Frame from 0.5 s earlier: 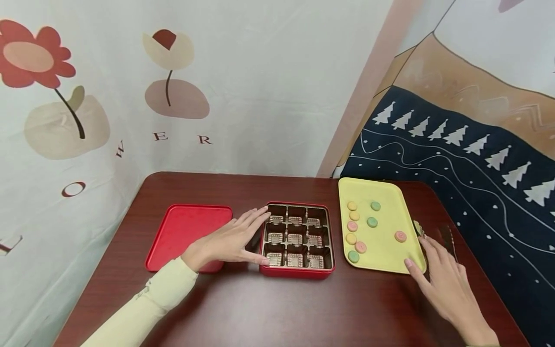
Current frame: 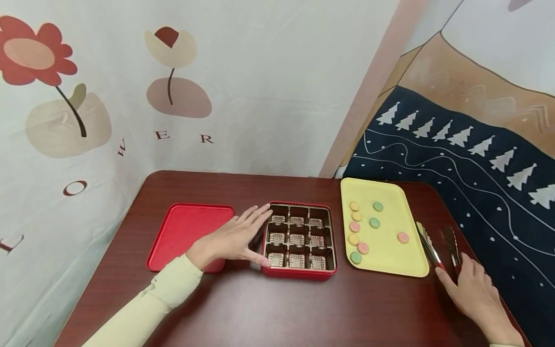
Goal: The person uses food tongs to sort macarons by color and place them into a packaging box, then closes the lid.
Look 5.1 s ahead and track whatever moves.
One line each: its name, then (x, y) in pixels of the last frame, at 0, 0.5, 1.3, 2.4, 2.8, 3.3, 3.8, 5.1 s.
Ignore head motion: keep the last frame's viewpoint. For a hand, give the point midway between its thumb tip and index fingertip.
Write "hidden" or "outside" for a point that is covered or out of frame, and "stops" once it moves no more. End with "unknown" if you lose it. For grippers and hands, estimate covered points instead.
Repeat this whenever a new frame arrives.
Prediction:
metal food tongs with red handles: (445, 263) (445, 263) (449, 257) (432, 269) (432, 271) (435, 268) (422, 261) (359, 259)
pink macaron: (402, 237) (402, 237) (402, 237) (402, 237) (411, 242) (413, 239) (388, 227) (329, 230)
right hand: (446, 261) (447, 278) (452, 268) (427, 272) (424, 273) (428, 273) (409, 265) (347, 262)

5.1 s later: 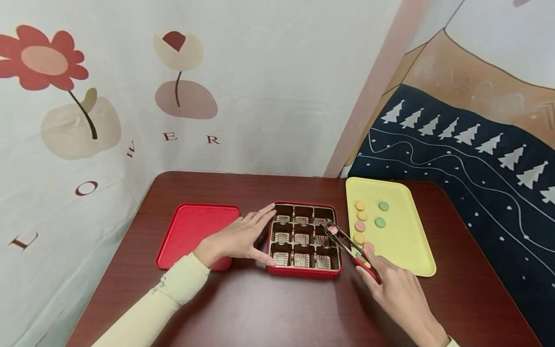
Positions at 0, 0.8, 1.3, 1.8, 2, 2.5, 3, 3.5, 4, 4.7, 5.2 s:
metal food tongs with red handles: (358, 255) (355, 254) (369, 256) (387, 260) (391, 262) (391, 263) (389, 263) (388, 261) (387, 257) (362, 243) (349, 241)
pink macaron: (333, 229) (323, 240) stops
yellow macaron: (359, 238) (359, 238) (359, 238) (359, 238) (359, 238) (359, 238) (359, 238) (362, 237) (360, 229) (335, 217) (323, 217)
right hand: (352, 261) (353, 263) (369, 266) (385, 267) (388, 269) (388, 270) (386, 268) (386, 270) (385, 264) (358, 251) (345, 247)

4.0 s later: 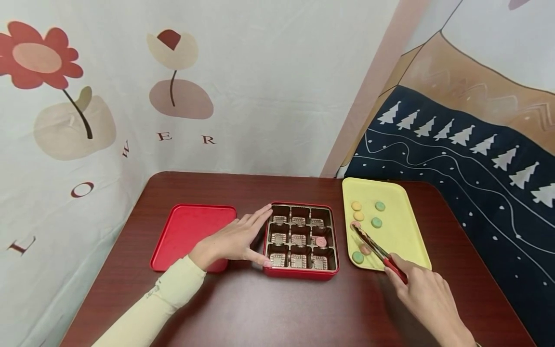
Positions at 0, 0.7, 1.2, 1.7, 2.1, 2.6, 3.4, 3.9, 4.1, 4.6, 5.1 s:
metal food tongs with red handles: (383, 257) (359, 244) (346, 241) (345, 241) (345, 241) (352, 246) (373, 248) (380, 251) stops
yellow macaron: (356, 229) (332, 217) (320, 217) (319, 219) stops
right hand: (382, 264) (355, 251) (342, 247) (338, 248) (340, 248) (349, 254) (369, 257) (376, 260) stops

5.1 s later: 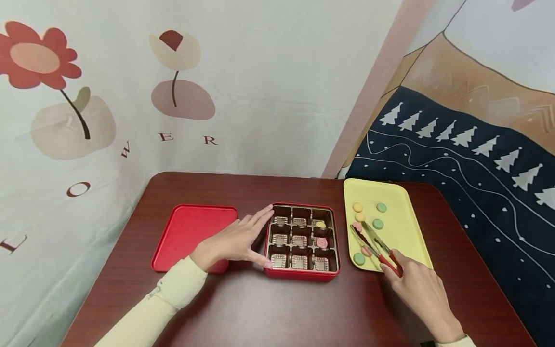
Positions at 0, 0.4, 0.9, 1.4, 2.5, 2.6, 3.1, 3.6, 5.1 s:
metal food tongs with red handles: (384, 254) (382, 254) (381, 253) (371, 251) (336, 258) (334, 258) (329, 258) (330, 258) (371, 239)
pink macaron: (357, 227) (359, 228) (356, 225) (346, 222) (308, 231) (304, 231) (299, 234) (301, 240) (301, 240)
right hand: (379, 263) (377, 261) (376, 259) (367, 257) (332, 266) (330, 266) (325, 266) (328, 266) (367, 249)

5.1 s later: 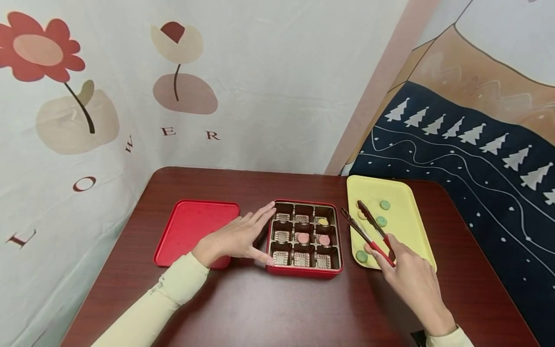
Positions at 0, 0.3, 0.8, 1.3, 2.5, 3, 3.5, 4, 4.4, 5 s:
metal food tongs with red handles: (375, 238) (383, 237) (384, 238) (384, 239) (384, 242) (382, 238) (369, 233) (354, 233) (344, 233) (331, 236)
yellow macaron: (362, 214) (362, 214) (362, 214) (362, 214) (364, 217) (360, 210) (346, 205) (330, 205) (319, 207) (307, 210)
right hand: (370, 247) (378, 251) (380, 249) (381, 252) (380, 250) (377, 245) (362, 239) (347, 239) (337, 238) (326, 239)

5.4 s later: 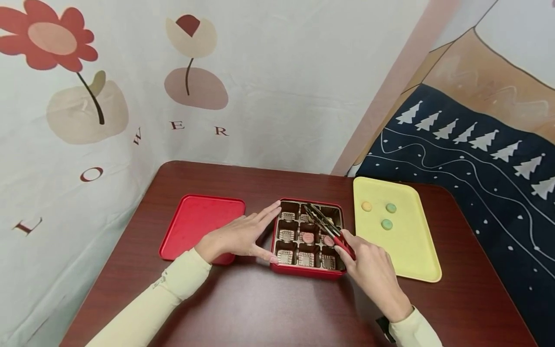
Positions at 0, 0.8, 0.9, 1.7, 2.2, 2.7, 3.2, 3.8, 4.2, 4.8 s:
metal food tongs with red handles: (336, 236) (341, 236) (344, 235) (372, 230) (387, 226) (390, 227) (388, 228) (386, 228) (384, 230) (388, 232)
right hand: (332, 240) (339, 242) (342, 241) (368, 241) (383, 239) (386, 242) (385, 242) (382, 242) (380, 239) (384, 242)

